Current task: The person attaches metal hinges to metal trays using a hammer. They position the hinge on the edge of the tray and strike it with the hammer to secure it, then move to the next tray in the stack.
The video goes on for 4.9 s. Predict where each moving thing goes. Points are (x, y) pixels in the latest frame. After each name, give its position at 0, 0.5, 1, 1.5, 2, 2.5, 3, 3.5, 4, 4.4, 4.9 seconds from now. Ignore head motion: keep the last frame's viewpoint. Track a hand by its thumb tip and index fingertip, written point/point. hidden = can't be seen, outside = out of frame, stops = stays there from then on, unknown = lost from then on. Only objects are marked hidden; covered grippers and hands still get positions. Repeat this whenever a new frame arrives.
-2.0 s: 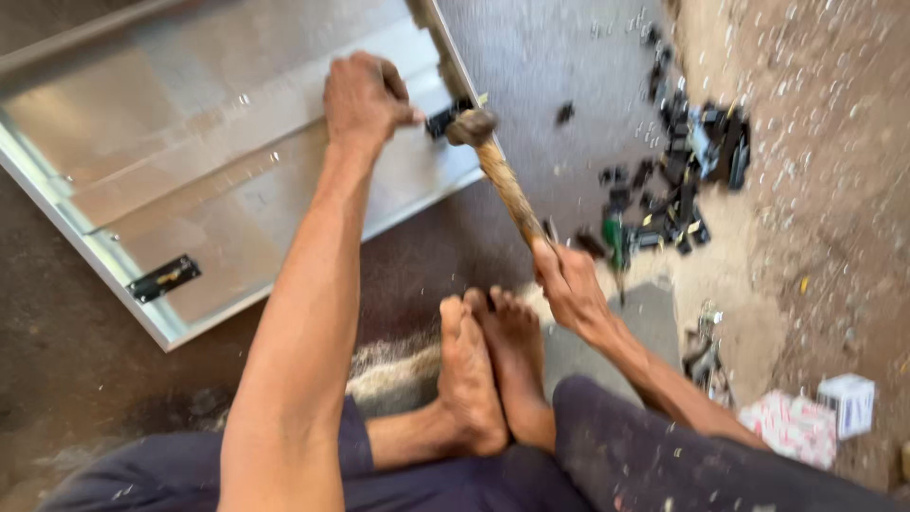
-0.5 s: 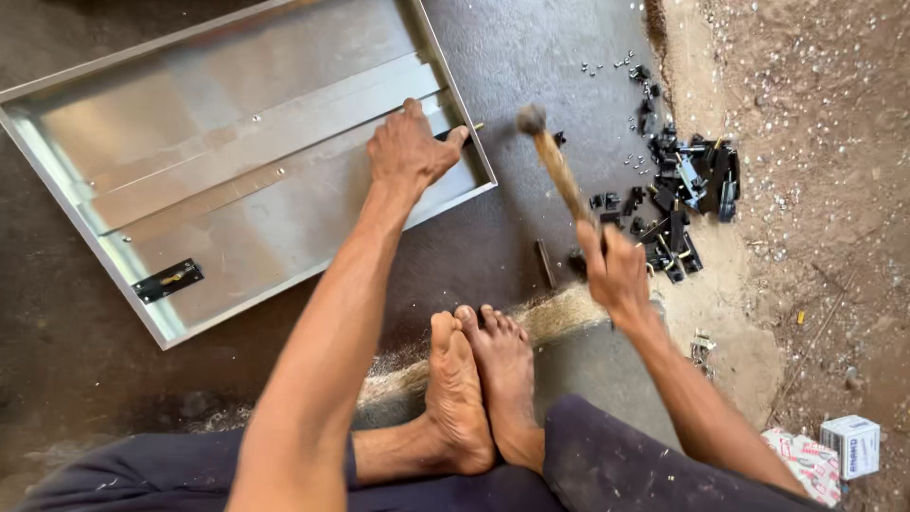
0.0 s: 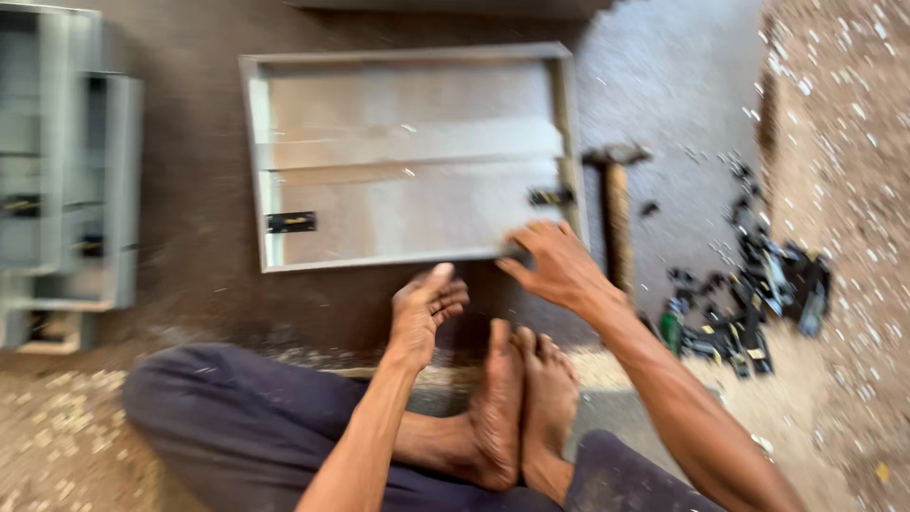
shallow metal tray: (412, 159) (77, 81) outside hidden hidden hidden hidden hidden hidden hidden hidden
shallow metal tray: hidden outside outside outside outside (395, 178) (346, 210) (346, 210) (346, 210) (362, 210) (366, 205)
black hinge with brass pin: hidden hidden hidden hidden hidden hidden (750, 287) (484, 161) (506, 165) (515, 168) (513, 172)
left hand: (446, 269)/(452, 279) (57, 311)/(114, 281) outside outside (476, 104)/(463, 87) (470, 301)/(456, 287) (538, 307)/(522, 277) (482, 185)/(488, 145) (501, 182)/(512, 153) (510, 186)/(518, 156) (500, 183)/(499, 159)
right hand: (508, 269)/(512, 248) (376, 207)/(355, 201) (338, 196)/(325, 186) (451, 110)/(452, 95) (623, 264)/(649, 253) (751, 294)/(776, 282) (767, 295)/(748, 293) (692, 164)/(701, 162) (652, 150)/(650, 145) (549, 211)/(549, 200) (570, 215)/(583, 192)

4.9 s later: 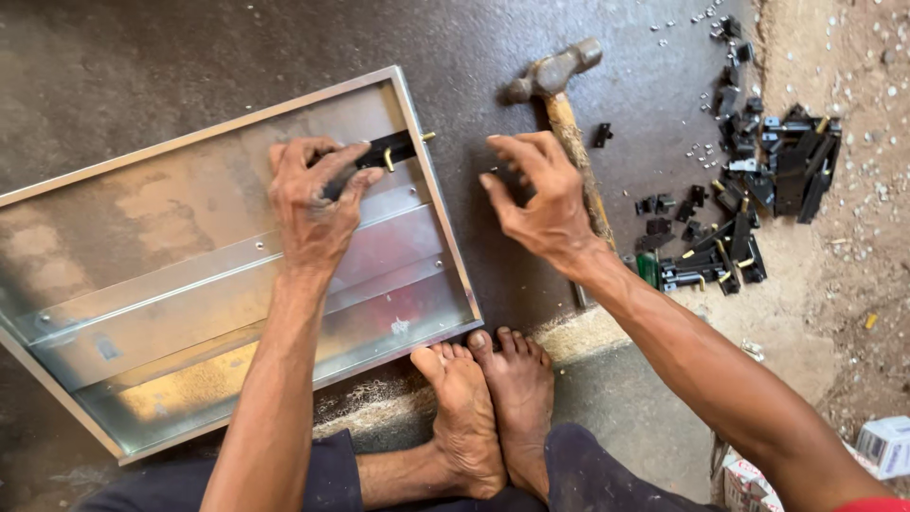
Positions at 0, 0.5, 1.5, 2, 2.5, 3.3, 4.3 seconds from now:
shallow metal tray: (235, 266) (224, 284) (224, 284) (231, 272) (218, 289) stops
wooden-handled hammer: (574, 149) (574, 149) (574, 149) (574, 149) (574, 149) (489, 192) (464, 87)
black hinge with brass pin: (388, 151) (378, 158) (371, 168) (380, 153) (378, 162) (373, 186) (380, 168)
left hand: (378, 172)/(361, 143) (380, 174)/(368, 153) (384, 175)/(374, 154) (388, 165)/(378, 142) (388, 163)/(376, 142) (395, 162)/(383, 159) (383, 156)/(370, 142)
right hand: (483, 177)/(488, 142) (472, 162)/(480, 139) (430, 139)/(440, 115) (428, 158)/(439, 151) (551, 233)/(600, 194) (520, 249)/(535, 264) (420, 171)/(454, 155)

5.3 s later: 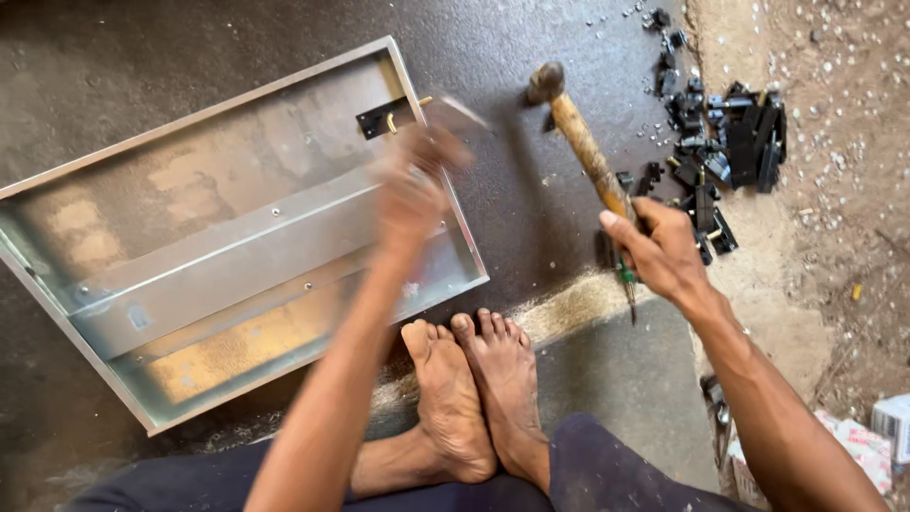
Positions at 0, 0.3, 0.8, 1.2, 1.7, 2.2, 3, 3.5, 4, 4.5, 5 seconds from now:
wooden-handled hammer: (584, 152) (554, 189) (688, 113) (560, 126) (656, 146) (623, 172) (602, 174) (550, 196) (498, 149) (526, 148) (651, 214)
thin steel punch: (462, 114) (372, 77) (401, 95) (405, 95) (559, 191) stops
thick steel rivet setter: hidden hidden hidden hidden hidden hidden (589, 249) (395, 79) (409, 77) (397, 69) (608, 271)
left hand: (428, 137)/(449, 129) (383, 77)/(386, 65) (401, 102)/(400, 82) (399, 102)/(400, 84) (551, 222)/(573, 217) (567, 258)/(579, 221) (588, 268)/(582, 244) (397, 100)/(395, 64) (403, 96)/(404, 64) (396, 83)/(398, 60) (420, 139)/(404, 118)
right hand: (608, 219)/(618, 239) (584, 256)/(584, 250) (659, 242)/(610, 260) (574, 221)/(570, 237) (661, 221)/(645, 254) (636, 235)/(622, 270) (625, 228)/(628, 264) (580, 255)/(582, 281) (556, 207)/(573, 233) (571, 211)/(573, 222) (651, 158)/(658, 147)

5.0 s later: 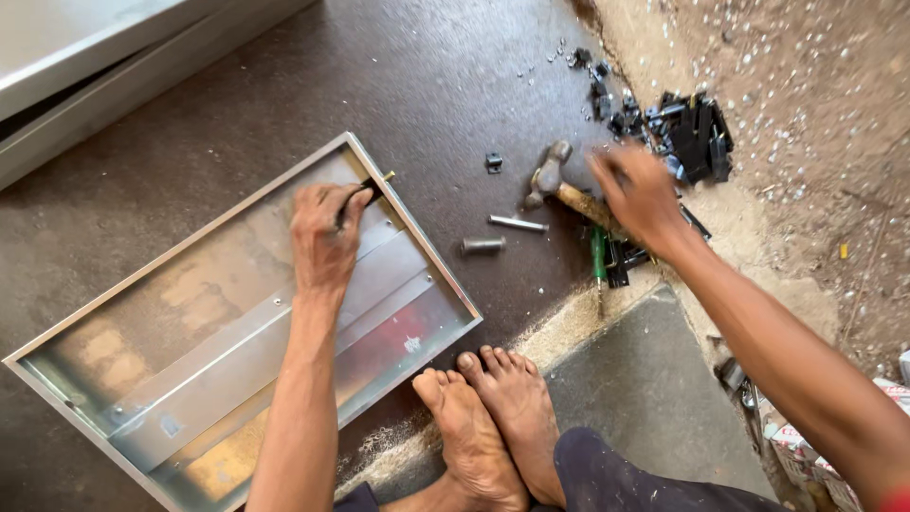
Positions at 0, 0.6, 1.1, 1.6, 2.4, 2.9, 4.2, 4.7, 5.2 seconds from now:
shallow metal tray: (245, 330) (264, 368) (249, 350) (239, 312) (239, 312) (239, 312) (239, 312) (239, 312) (279, 325)
wooden-handled hammer: (594, 210) (594, 210) (594, 210) (601, 181) (441, 215) (450, 205) (443, 217) (501, 133) (525, 157)
black hinge with brass pin: (364, 193) (355, 215) (323, 237) (301, 183) (301, 183) (301, 183) (301, 183) (301, 183) hidden
left hand: (371, 197)/(355, 183) (377, 417)/(366, 419) (392, 373)/(377, 382) (306, 218)/(259, 197) (350, 164)/(297, 125) (343, 166)/(290, 123) (351, 175)/(277, 99) (353, 181)/(315, 165) (341, 349)/(304, 329)
right hand: (592, 165)/(597, 154) (443, 204)/(434, 191) (490, 296)/(468, 280) (612, 202)/(636, 190) (484, 263)/(502, 283) (480, 264)/(501, 285) (493, 264)/(513, 283) (529, 177)/(549, 165) (459, 301)/(456, 266)

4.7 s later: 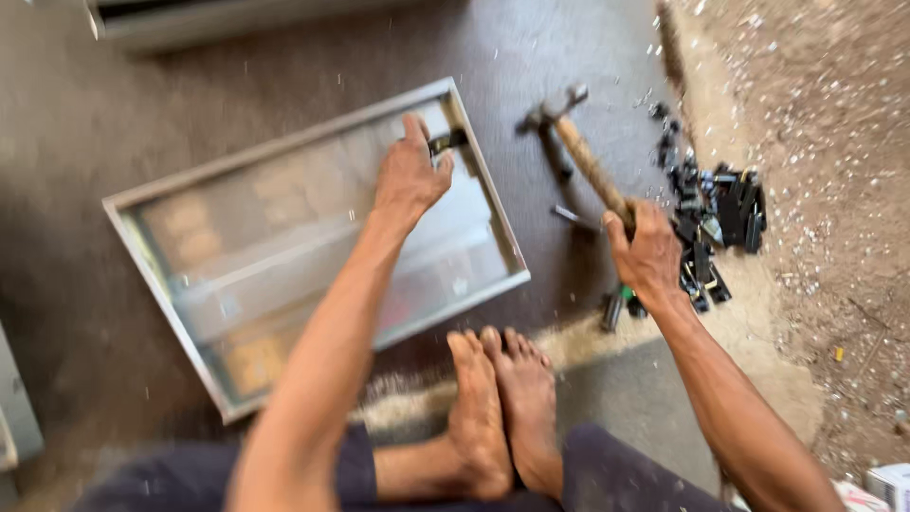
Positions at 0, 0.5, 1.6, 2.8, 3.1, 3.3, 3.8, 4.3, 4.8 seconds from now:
shallow metal tray: (320, 245) (361, 262) (296, 219) (276, 214) (276, 214) (276, 214) (291, 214) (302, 223) (302, 223)
wooden-handled hammer: (590, 168) (602, 196) (602, 196) (602, 196) (602, 196) (602, 196) (602, 196) (602, 196) (561, 246)
black hinge with brass pin: (445, 142) hidden (212, 324) (173, 328) (173, 328) (173, 328) (183, 327) (194, 334) (194, 334)
black hinge with brass pin: hidden hidden (759, 247) (475, 252) (472, 257) (472, 257) (481, 253) (487, 253) (483, 260)
left hand: (450, 161)/(420, 135) (439, 298)/(417, 269) (454, 310)/(437, 285) (428, 242)/(428, 230) (430, 245)/(431, 236) (438, 246)/(437, 235) (439, 247)/(435, 230) (453, 233)/(436, 243) (458, 240)/(447, 230)
right hand: (608, 214)/(627, 210) (513, 300)/(514, 269) (727, 244)/(726, 230) (492, 222)/(485, 212) (480, 247)/(475, 238) (482, 234)/(476, 223) (472, 247)/(482, 244) (594, 244)/(625, 225) (578, 304)/(574, 322)

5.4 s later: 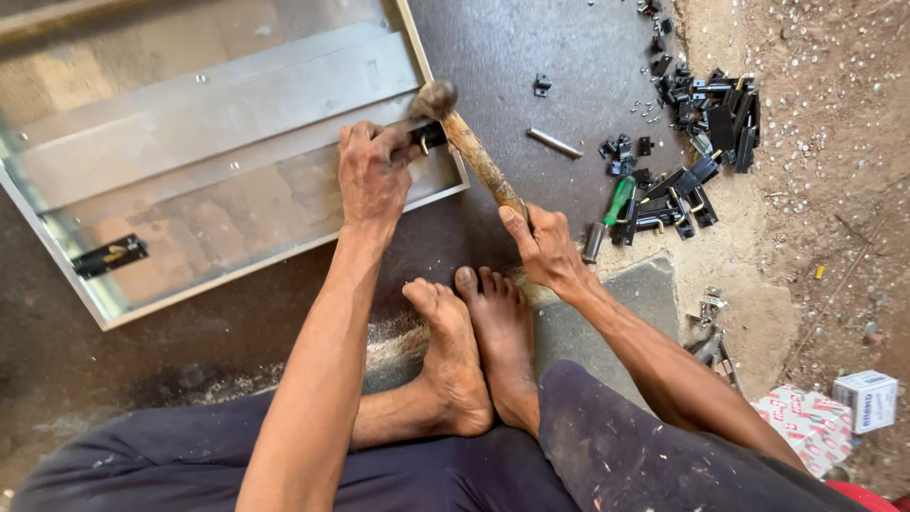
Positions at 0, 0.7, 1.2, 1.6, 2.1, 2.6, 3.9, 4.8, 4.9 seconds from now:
shallow metal tray: (220, 121) (220, 121) (220, 121) (220, 121) (220, 121) (220, 121) (220, 121) (252, 129) (240, 131)
wooden-handled hammer: (476, 156) (596, 234) (795, 127) (598, 158) (686, 145) (653, 190) (537, 173) (612, 263) (612, 263)
black hinge with brass pin: (109, 256) (109, 256) (109, 256) (109, 256) (109, 256) (109, 256) (109, 256) (152, 268) (137, 270)
black hinge with brass pin: (425, 138) (439, 139) (451, 140) (451, 140) (451, 140) (451, 140) (451, 140) (484, 123) (469, 129)
thin steel punch: (555, 144) (422, 62) (427, 122) (432, 122) (589, 118) stops
thick steel rivet setter: (593, 243) (593, 243) (593, 243) (593, 243) (593, 243) (462, 107) (422, 106) (589, 261) (589, 261)
left hand: (416, 147)/(405, 138) (447, 76)/(442, 48) (429, 129)/(431, 109) (426, 129)/(434, 114) (559, 221)/(571, 214) (465, 130)/(465, 114) (429, 118)/(426, 86) (416, 228)/(391, 210) (411, 237)/(388, 220)
right hand: (511, 214)/(522, 232) (606, 296)/(600, 323) (698, 239)/(652, 234) (580, 237)/(579, 241) (677, 225)/(660, 256) (656, 266)/(643, 292) (555, 231)/(557, 242) (596, 7)/(600, 6) (595, 16)/(599, 17)

